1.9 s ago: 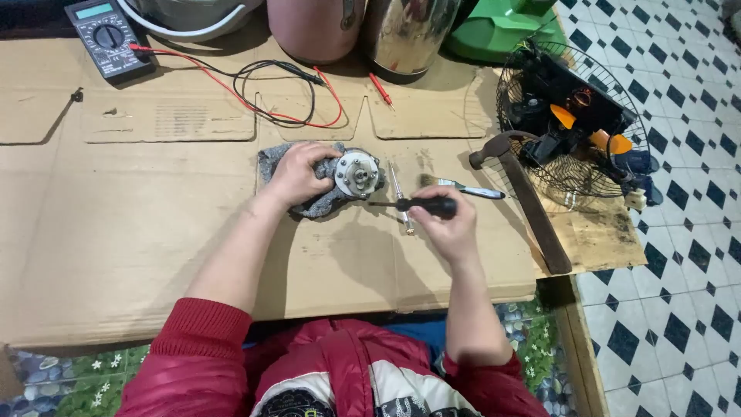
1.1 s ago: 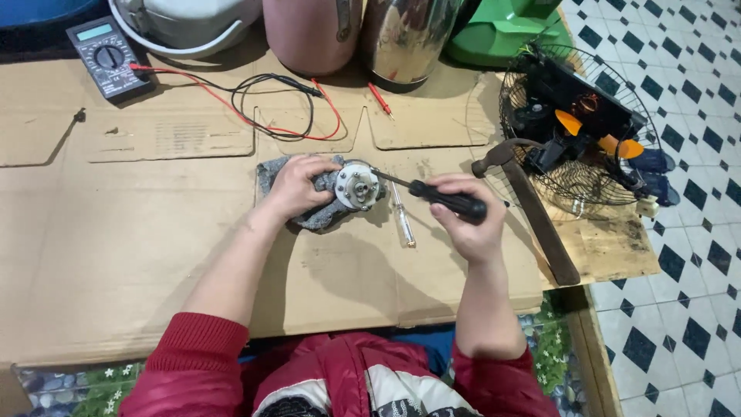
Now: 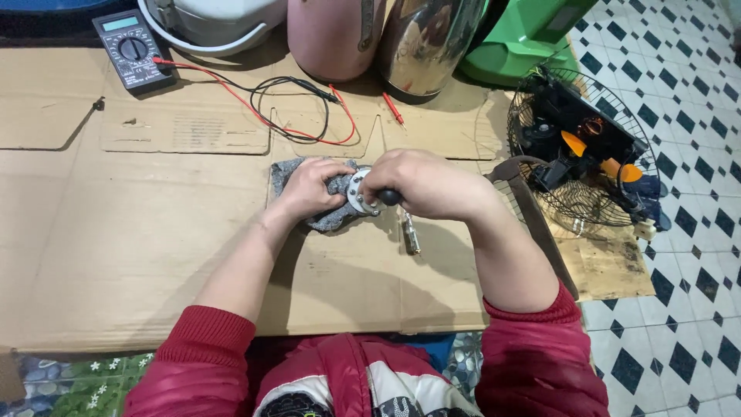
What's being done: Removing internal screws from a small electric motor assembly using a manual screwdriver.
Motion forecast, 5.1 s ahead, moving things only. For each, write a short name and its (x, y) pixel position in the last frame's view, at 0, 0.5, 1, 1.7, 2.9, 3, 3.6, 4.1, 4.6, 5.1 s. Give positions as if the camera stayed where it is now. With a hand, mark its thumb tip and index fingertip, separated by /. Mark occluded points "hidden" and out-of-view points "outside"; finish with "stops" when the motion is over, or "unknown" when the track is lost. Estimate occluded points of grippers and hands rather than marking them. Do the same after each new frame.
black-handled screwdriver: (388, 196) (377, 185) (378, 167) (374, 169) (383, 204) (383, 203) (368, 183) (371, 181) (372, 183) (400, 203)
right hand: (389, 192)/(373, 205) (386, 189)/(367, 192) (361, 182)/(359, 161) (383, 167)/(371, 163) (395, 196)/(377, 211) (388, 197)/(374, 210) (377, 182)/(360, 176) (366, 196)/(363, 169) (382, 190)/(367, 185) (409, 213)/(402, 213)

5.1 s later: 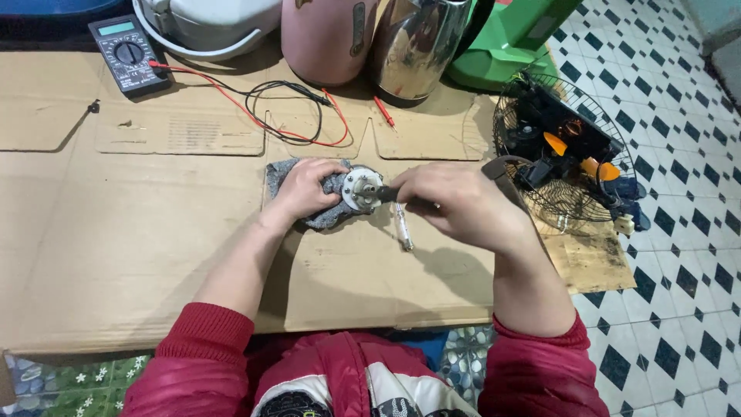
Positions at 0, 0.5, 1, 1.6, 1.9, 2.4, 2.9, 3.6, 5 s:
black-handled screwdriver: (395, 195) (377, 195) (371, 191) (361, 194) (360, 194) (366, 196) (370, 199) (404, 188) (404, 143)
right hand: (404, 204)/(398, 204) (391, 198)/(388, 210) (391, 195)/(385, 212) (379, 192)/(378, 213) (381, 190)/(379, 212) (367, 194)/(366, 192) (391, 214)/(377, 206) (408, 198)/(405, 194) (397, 146)/(404, 129)

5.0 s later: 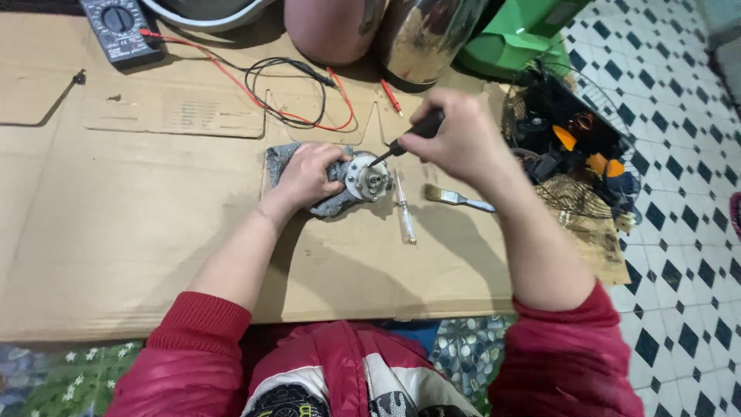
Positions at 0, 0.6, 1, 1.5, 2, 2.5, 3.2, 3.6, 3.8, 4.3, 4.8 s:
black-handled screwdriver: (413, 136) (406, 154) (441, 176) (438, 186) (436, 185) (429, 195) (427, 165) (442, 201) (434, 216) (420, 203) (424, 200)
right hand: (407, 138)/(415, 120) (397, 164)/(400, 143) (431, 175)/(441, 161) (433, 184)/(439, 172) (428, 180)/(437, 171) (416, 195)/(423, 189) (396, 159)/(394, 155) (455, 182)/(466, 174) (442, 197)/(447, 198) (425, 195)/(432, 196) (429, 196)/(437, 201)

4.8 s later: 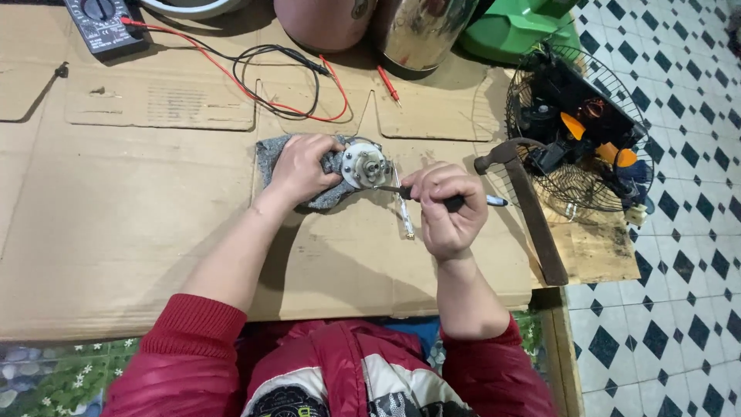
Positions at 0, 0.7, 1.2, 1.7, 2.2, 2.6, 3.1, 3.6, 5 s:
black-handled screwdriver: (421, 196) (411, 188) (432, 193) (407, 186) (404, 177) (412, 188) (398, 172) (386, 170) (389, 177)
right hand: (428, 191)/(436, 197) (382, 214)/(373, 214) (446, 171)/(445, 162) (381, 176)/(383, 172) (366, 191)/(359, 174) (386, 166)/(389, 166) (371, 155)/(372, 153) (357, 178)/(353, 177) (361, 182)/(362, 185)

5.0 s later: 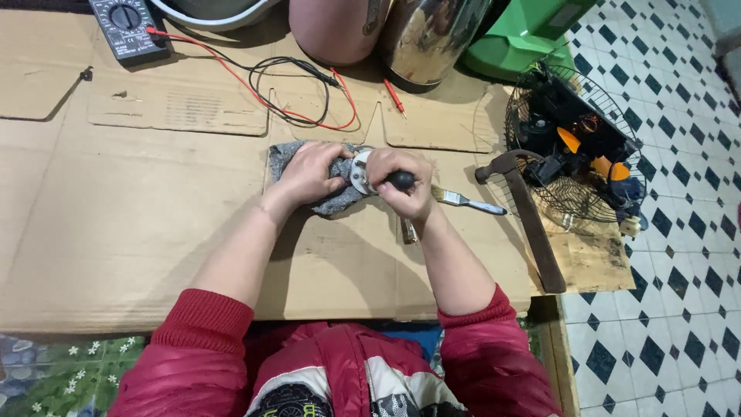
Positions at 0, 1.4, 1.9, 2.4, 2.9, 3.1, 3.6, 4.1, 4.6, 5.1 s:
black-handled screwdriver: (397, 180) (420, 170) (427, 153) (456, 187) (454, 194) (449, 191) (444, 157) (444, 203) (432, 203) (432, 194)
right hand: (371, 183)/(371, 187) (405, 177)/(408, 161) (407, 152)/(419, 147) (436, 192)/(449, 178) (448, 196)/(438, 199) (441, 199)/(432, 197) (427, 173)/(429, 155) (426, 209)/(437, 193) (419, 210)/(422, 193) (419, 198)/(424, 183)

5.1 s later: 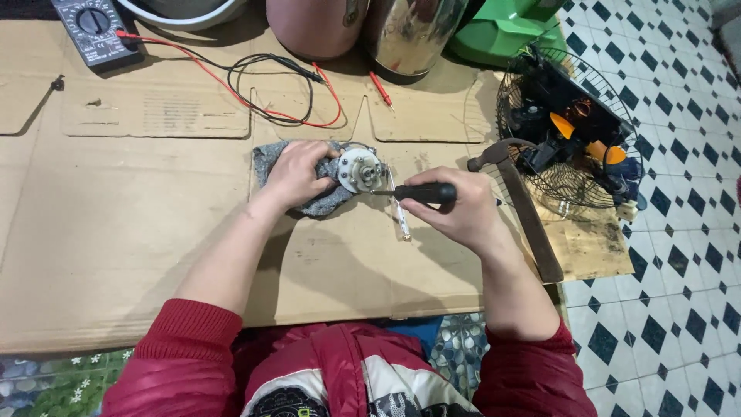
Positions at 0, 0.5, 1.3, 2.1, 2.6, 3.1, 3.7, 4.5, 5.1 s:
black-handled screwdriver: (417, 192) (424, 206) (396, 223) (395, 190) (394, 180) (377, 170) (377, 177) (377, 151) (382, 154)
right hand: (403, 197)/(408, 182) (410, 194)/(425, 198) (398, 212)/(375, 230) (382, 196)/(371, 191) (375, 189)/(383, 169) (364, 175)/(371, 159) (367, 188)/(358, 175) (359, 154)/(373, 136) (364, 159)/(376, 141)

